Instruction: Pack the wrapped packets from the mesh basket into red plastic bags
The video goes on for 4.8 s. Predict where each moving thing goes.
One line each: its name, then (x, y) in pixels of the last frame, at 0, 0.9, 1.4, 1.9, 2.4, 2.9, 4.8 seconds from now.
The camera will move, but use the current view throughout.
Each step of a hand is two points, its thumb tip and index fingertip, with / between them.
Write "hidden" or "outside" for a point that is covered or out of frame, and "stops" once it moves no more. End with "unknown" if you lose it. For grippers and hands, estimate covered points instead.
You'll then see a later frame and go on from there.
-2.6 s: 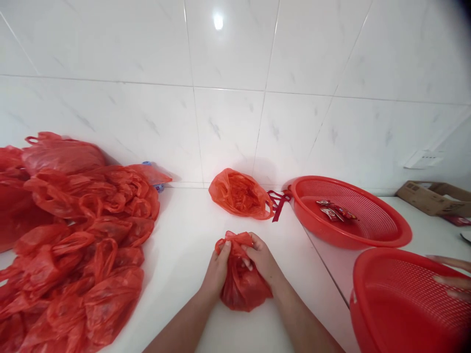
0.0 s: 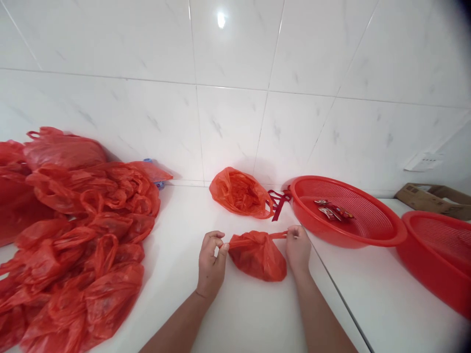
filled red plastic bag: (258, 256) (238, 274) (71, 282) (79, 275) stops
left hand: (225, 245)/(224, 253) (206, 269)/(216, 259) (80, 289)/(57, 264) (102, 280)/(99, 260) (243, 255)/(237, 232) (244, 250)/(237, 228) (268, 283)/(261, 242)
right hand: (288, 231)/(287, 231) (282, 234)/(282, 233) (278, 235)/(276, 233) (249, 243)/(244, 240) (238, 221)/(237, 208) (237, 182)/(243, 173) (286, 237)/(279, 236)

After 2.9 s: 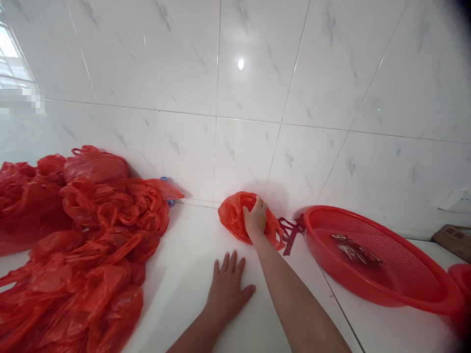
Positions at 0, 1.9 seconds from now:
left hand: (253, 289)/(245, 260) (281, 343)/(273, 284)
right hand: (248, 208)/(255, 198) (303, 280)/(294, 277)

